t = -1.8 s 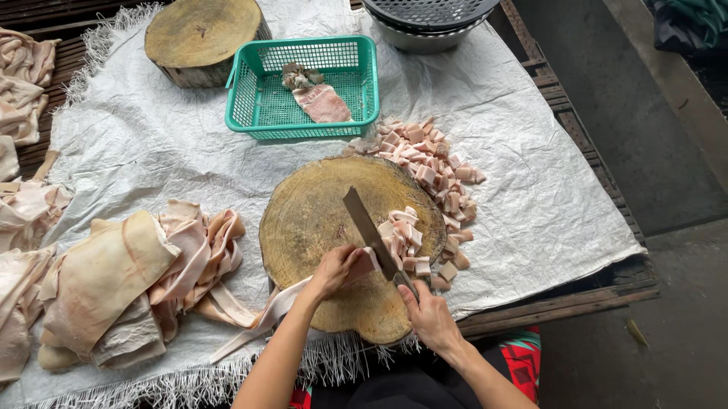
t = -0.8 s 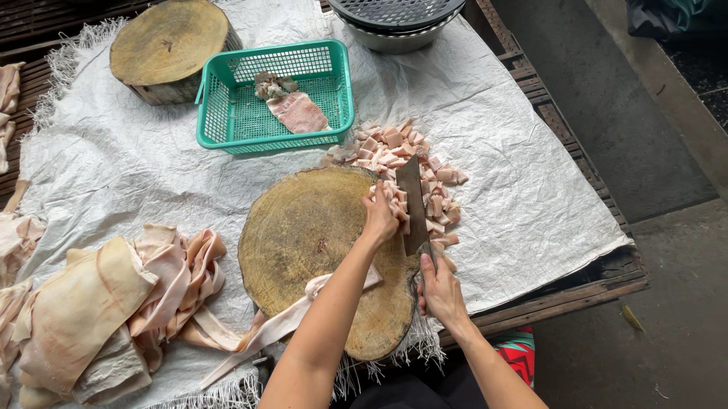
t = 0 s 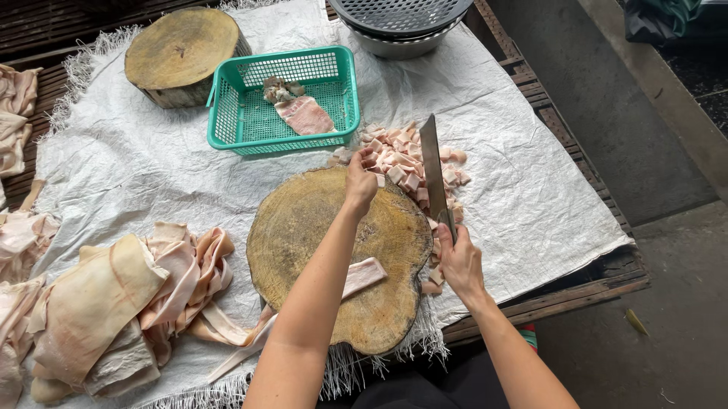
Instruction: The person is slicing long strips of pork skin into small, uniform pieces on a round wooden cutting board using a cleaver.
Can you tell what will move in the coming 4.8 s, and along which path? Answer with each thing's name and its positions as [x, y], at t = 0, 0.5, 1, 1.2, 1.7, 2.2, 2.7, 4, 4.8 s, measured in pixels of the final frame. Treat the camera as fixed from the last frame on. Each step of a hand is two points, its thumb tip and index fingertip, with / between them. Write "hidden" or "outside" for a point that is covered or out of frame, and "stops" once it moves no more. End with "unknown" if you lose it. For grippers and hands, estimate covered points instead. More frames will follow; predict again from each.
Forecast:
metal cleaver: [436, 180] [419, 255] [403, 269] [411, 267] [399, 281] [395, 278] [365, 238] [375, 268] [363, 263]
long strip of pork skin: [353, 279] [353, 279] [285, 333] [297, 325] [305, 320] [307, 315] [308, 313] [298, 316] [294, 321]
left hand: [370, 181]/[372, 151] [362, 191]/[366, 181] [355, 277]/[351, 272] [366, 259]/[361, 254] [381, 263]/[376, 244] [365, 258]/[369, 247] [368, 259]/[372, 249] [355, 263]/[361, 252] [361, 283]/[348, 259]
right hand: [442, 227]/[443, 233] [440, 308]/[441, 313] [427, 314]/[434, 320] [433, 313]/[438, 324] [430, 329]/[442, 320] [428, 326]/[444, 320] [392, 275]/[409, 277] [400, 307]/[416, 309] [395, 300]/[408, 303]

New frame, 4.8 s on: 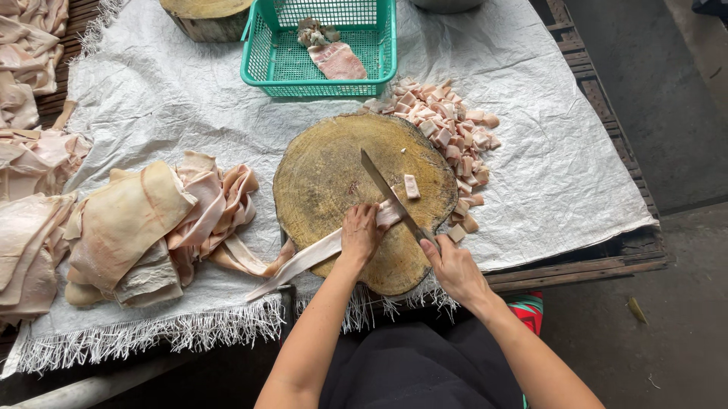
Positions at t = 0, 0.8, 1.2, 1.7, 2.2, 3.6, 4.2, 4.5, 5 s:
metal cleaver: [396, 202] [388, 203] [384, 186] [401, 210] [407, 207] [362, 179] [407, 212] [407, 221] [407, 245]
long strip of pork skin: [321, 251] [320, 252] [319, 251] [345, 230] [341, 226] [317, 253] [344, 226] [309, 253] [315, 253]
left hand: [386, 228]/[376, 204] [374, 219]/[380, 204] [387, 226]/[378, 202] [354, 201]/[353, 198] [333, 180]/[339, 171] [358, 202]/[364, 190] [355, 183]/[350, 169] [360, 210]/[352, 205] [373, 251]/[380, 232]
right hand: [424, 239]/[434, 247] [407, 241]/[423, 248] [409, 211]/[417, 225] [427, 244]/[434, 253] [429, 243]/[434, 244] [386, 213]/[398, 218] [432, 252]/[433, 270] [436, 265]/[438, 271] [445, 286]/[453, 282]

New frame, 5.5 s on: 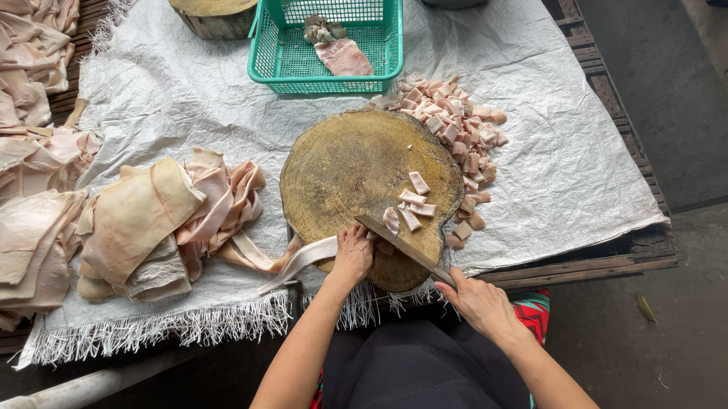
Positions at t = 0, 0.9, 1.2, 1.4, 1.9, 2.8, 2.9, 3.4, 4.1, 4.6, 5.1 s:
metal cleaver: [407, 249] [410, 203] [406, 217] [411, 239] [390, 201] [404, 218] [406, 230] [390, 213] [405, 206] [407, 233] [382, 196]
left hand: [365, 246]/[380, 232] [372, 221]/[369, 220] [374, 212]/[376, 200] [376, 204]/[375, 205] [372, 206]/[380, 200] [365, 212]/[371, 200] [368, 210]/[373, 198] [371, 211]/[376, 202] [363, 218]/[362, 206] [371, 201]/[371, 202] [371, 208]/[378, 203]
right hand: [439, 284]/[458, 280] [437, 243]/[440, 247] [434, 258]/[441, 265] [437, 278]/[449, 280] [415, 237]/[427, 243] [433, 257]/[441, 265] [435, 270]/[445, 279] [413, 251]/[427, 255] [433, 241]/[438, 255] [436, 274]/[447, 275] [405, 233]/[420, 237]

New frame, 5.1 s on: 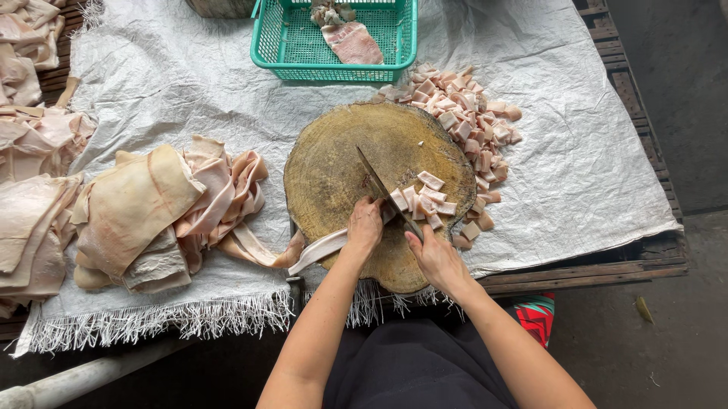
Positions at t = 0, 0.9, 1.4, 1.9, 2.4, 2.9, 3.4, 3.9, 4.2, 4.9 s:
metal cleaver: [387, 194] [415, 218] [400, 226] [378, 187] [418, 219] [408, 234] [380, 190] [414, 209] [411, 228] [384, 192]
left hand: [374, 204]/[381, 199] [375, 207]/[377, 201] [371, 203]/[372, 202] [373, 223]/[374, 207] [373, 211]/[373, 203] [376, 203]/[379, 201] [374, 214]/[384, 200] [368, 218]/[368, 207] [375, 207]/[378, 199] [374, 215]/[383, 202]
right hand: [409, 233]/[424, 237] [441, 261]/[448, 267] [429, 269]/[443, 272] [404, 218]/[415, 224] [445, 258]/[453, 267] [434, 277]/[450, 280] [402, 228]/[419, 234] [441, 251]/[446, 265] [443, 272]/[452, 277] [408, 231]/[422, 238]

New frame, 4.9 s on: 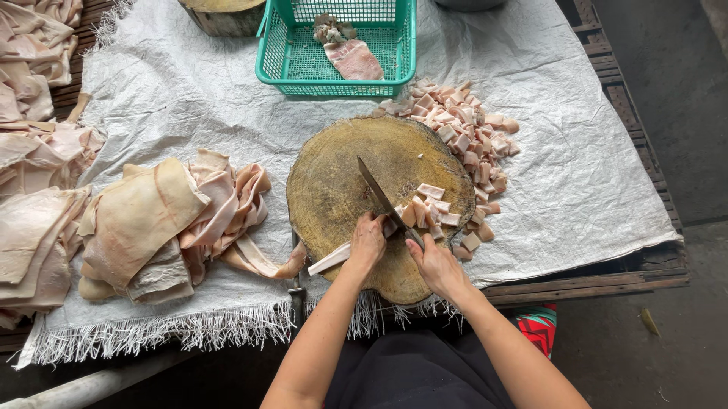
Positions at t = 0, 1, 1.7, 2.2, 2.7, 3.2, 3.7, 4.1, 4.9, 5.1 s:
metal cleaver: [386, 203] [419, 235] [392, 212] [403, 210] [405, 249] [387, 221] [396, 218] [419, 227] [407, 253] [401, 244]
long strip of pork skin: [342, 252] [343, 250] [343, 256] [371, 234] [342, 250] [342, 256] [372, 241] [369, 241] [381, 219] [382, 221]
left hand: [377, 226]/[385, 212] [379, 217]/[381, 212] [373, 216]/[382, 213] [364, 232]/[364, 221] [368, 214]/[375, 218] [370, 227]/[375, 217] [365, 239]/[363, 226] [365, 244]/[359, 234] [371, 214]/[377, 221] [374, 216]/[377, 221]
right hand: [410, 241]/[424, 248] [448, 279]/[458, 287] [416, 250]/[430, 257] [430, 248]/[430, 255] [438, 298]/[448, 298] [411, 262]/[428, 269] [425, 254]/[434, 267] [447, 271]/[455, 280] [434, 296]/[446, 297] [424, 290]/[440, 289]

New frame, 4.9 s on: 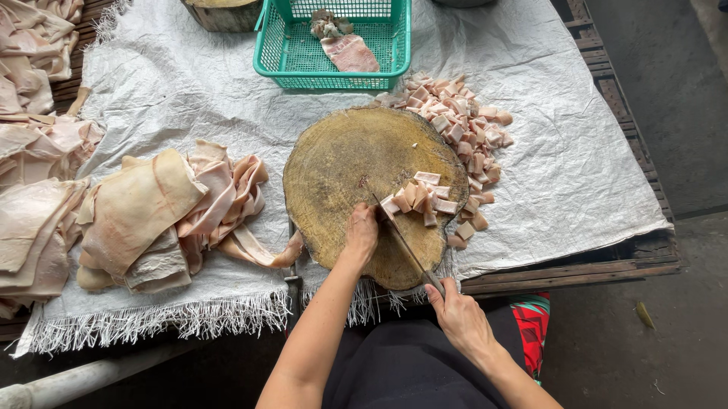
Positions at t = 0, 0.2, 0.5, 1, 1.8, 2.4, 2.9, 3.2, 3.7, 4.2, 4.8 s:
metal cleaver: [404, 244] [398, 235] [379, 196] [394, 206] [410, 239] [404, 241] [370, 188] [399, 201] [395, 255] [369, 220] [415, 197]
long strip of pork skin: [379, 212] [380, 214] [382, 219] [370, 225] [375, 215] [377, 212] [375, 219] [373, 224] [366, 221] [363, 225] [372, 209]
left hand: [368, 207]/[375, 214] [372, 209]/[374, 214] [376, 217]/[382, 207] [362, 233]/[364, 216] [355, 197]/[359, 203] [364, 204]/[372, 207] [367, 218]/[375, 209] [355, 216]/[355, 208] [356, 219]/[359, 219] [357, 227]/[357, 218] [366, 201]/[366, 198]
right hand: [430, 286]/[443, 287] [421, 279]/[436, 280] [402, 233]/[417, 240] [421, 241]/[424, 254] [440, 283]/[450, 280] [431, 284]/[446, 283] [397, 221]/[410, 231] [429, 241]/[428, 253] [424, 296]/[438, 297] [394, 254]/[411, 258] [445, 244]/[445, 248]

